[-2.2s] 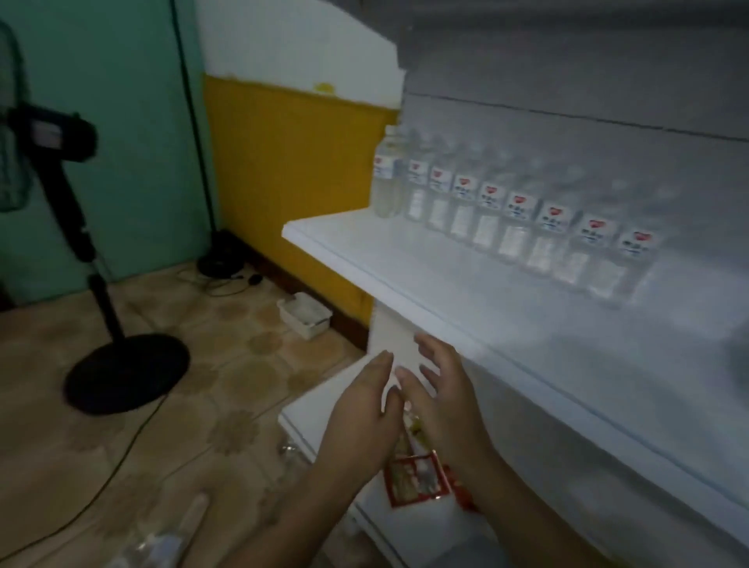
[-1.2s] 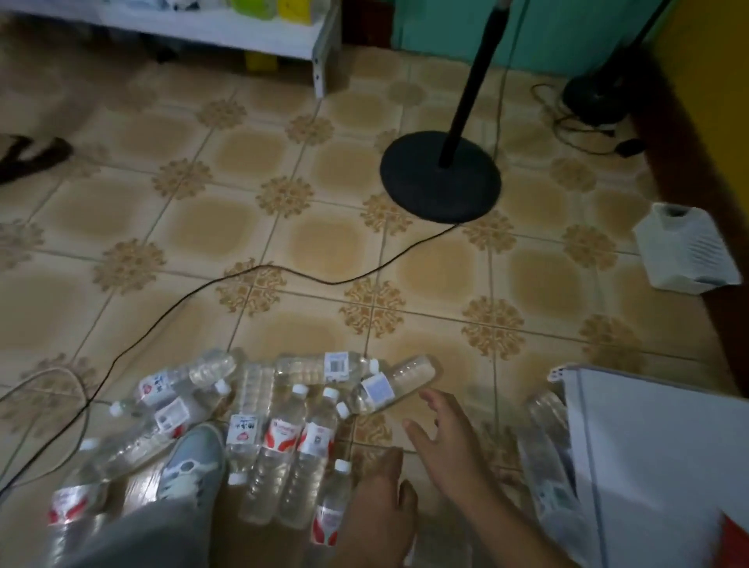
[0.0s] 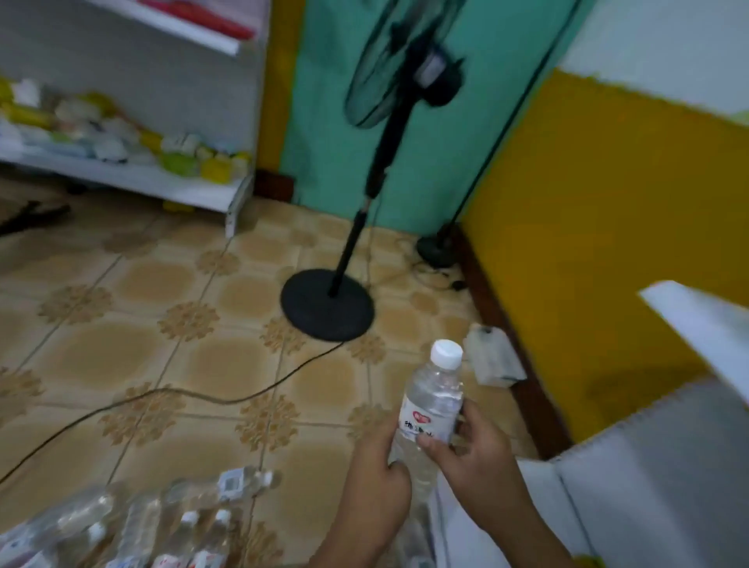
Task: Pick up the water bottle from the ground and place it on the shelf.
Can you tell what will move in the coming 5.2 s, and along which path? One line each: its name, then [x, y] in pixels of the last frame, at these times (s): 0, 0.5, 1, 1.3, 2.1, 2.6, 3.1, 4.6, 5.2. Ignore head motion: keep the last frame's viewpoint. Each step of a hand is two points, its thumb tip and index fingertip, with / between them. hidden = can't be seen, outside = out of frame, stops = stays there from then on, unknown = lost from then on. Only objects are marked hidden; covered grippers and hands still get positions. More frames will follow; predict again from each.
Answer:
water bottle with white heart-logo label: [426, 422] hidden hidden hidden hidden hidden hidden hidden outside

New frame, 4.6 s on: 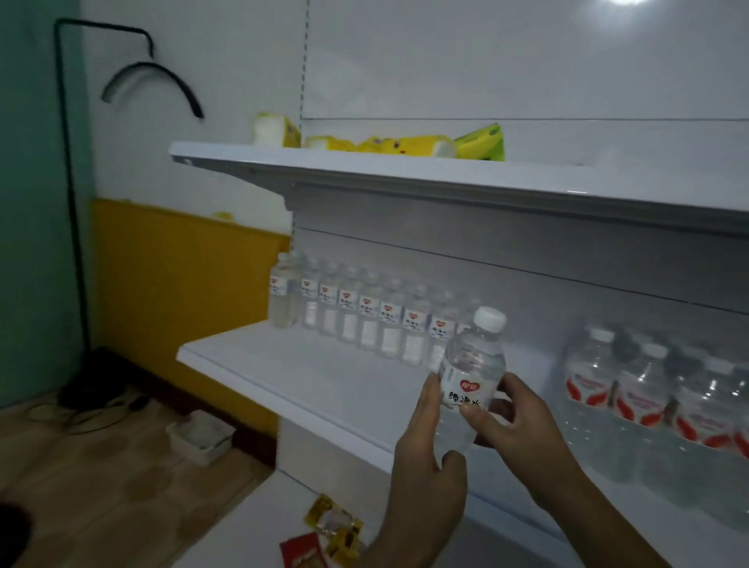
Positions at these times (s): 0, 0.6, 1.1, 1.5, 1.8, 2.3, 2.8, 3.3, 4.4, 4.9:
water bottle with white heart-logo label: [468, 386] [314, 328] [296, 298] [300, 297] [302, 297] hidden hidden hidden [298, 297] [298, 297]
water bottle with white heart-logo label: hidden hidden hidden hidden hidden outside outside outside [367, 353] [356, 333]
left hand: [450, 455]/[437, 372] [301, 367]/[298, 314] [287, 388]/[288, 389] [287, 385]/[287, 374] [281, 380]/[285, 378] [85, 559]/[81, 542] outside outside [351, 410]/[361, 342] [338, 380]/[345, 387]
right hand: [459, 405]/[471, 378] [296, 340]/[312, 317] [282, 294]/[303, 287] [289, 296]/[313, 290] [286, 303]/[309, 303] [123, 481]/[121, 457] outside outside [351, 377]/[363, 346] [343, 341]/[358, 325]

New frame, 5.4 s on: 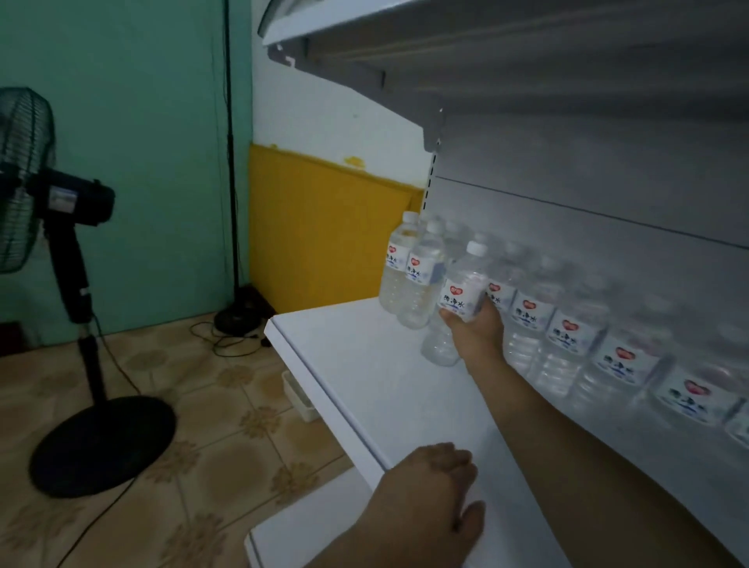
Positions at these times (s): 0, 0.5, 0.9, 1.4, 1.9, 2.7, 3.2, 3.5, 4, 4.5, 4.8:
water bottle with white heart-logo label: [458, 305] [449, 291] stops
left hand: [496, 536]/[492, 504] [492, 527]/[489, 496] [479, 475]/[482, 490] [444, 484]/[452, 454] outside outside outside outside outside outside outside
right hand: [440, 310]/[464, 298] [436, 298]/[461, 286] [437, 294]/[470, 296] [427, 320]/[460, 315] [137, 558]/[143, 517] outside outside outside outside outside/[558, 501] outside

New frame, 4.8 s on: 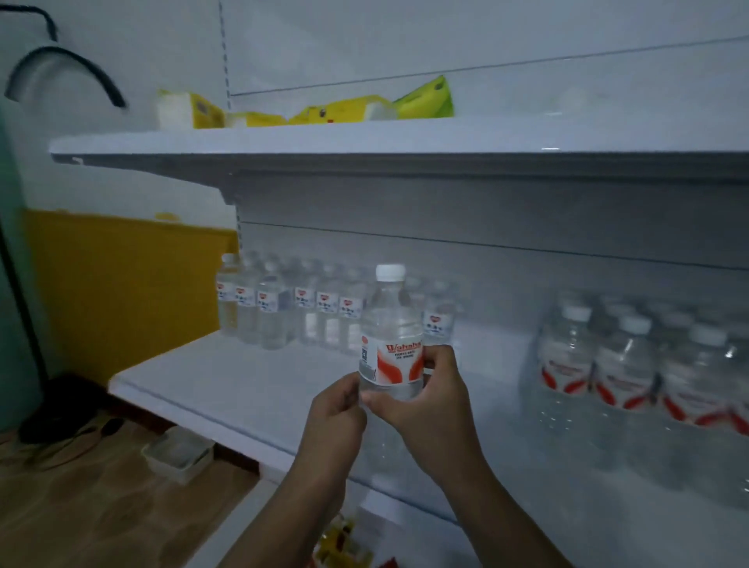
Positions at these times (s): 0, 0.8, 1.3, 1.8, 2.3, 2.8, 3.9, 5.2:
water bottle with red Wahaha label: [391, 365] outside outside outside outside stops
water bottle with red Wahaha label: outside outside outside outside outside outside outside [291, 398]
left hand: [373, 403]/[397, 375] outside outside outside [609, 560]/[614, 520] outside outside [269, 467]/[283, 405]
right hand: [358, 394]/[405, 350] outside outside outside [621, 483]/[648, 441] outside/[181, 551] outside [269, 423]/[293, 382]

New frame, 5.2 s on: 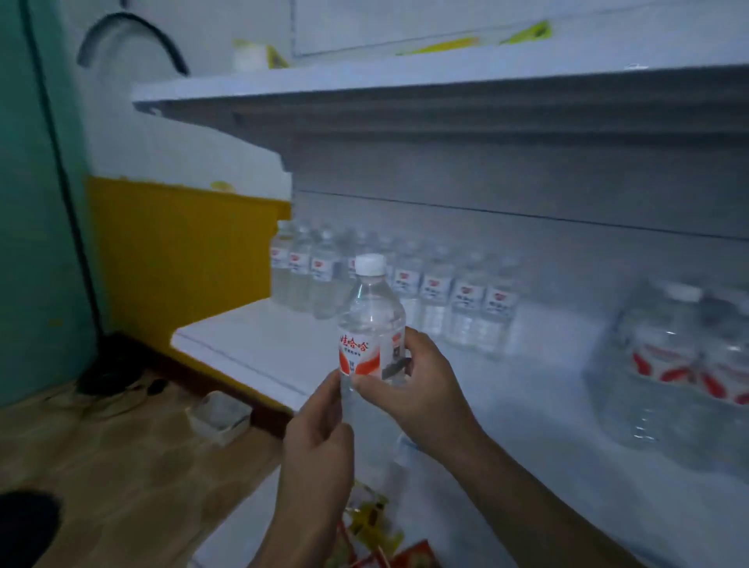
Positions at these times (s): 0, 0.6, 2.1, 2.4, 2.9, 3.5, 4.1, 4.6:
water bottle with red Wahaha label: [372, 354] outside outside outside stops
left hand: [348, 422]/[364, 360] outside outside outside [325, 506]/[326, 465] outside outside outside
right hand: [350, 377]/[371, 339] outside outside outside [358, 458]/[355, 423] outside outside outside

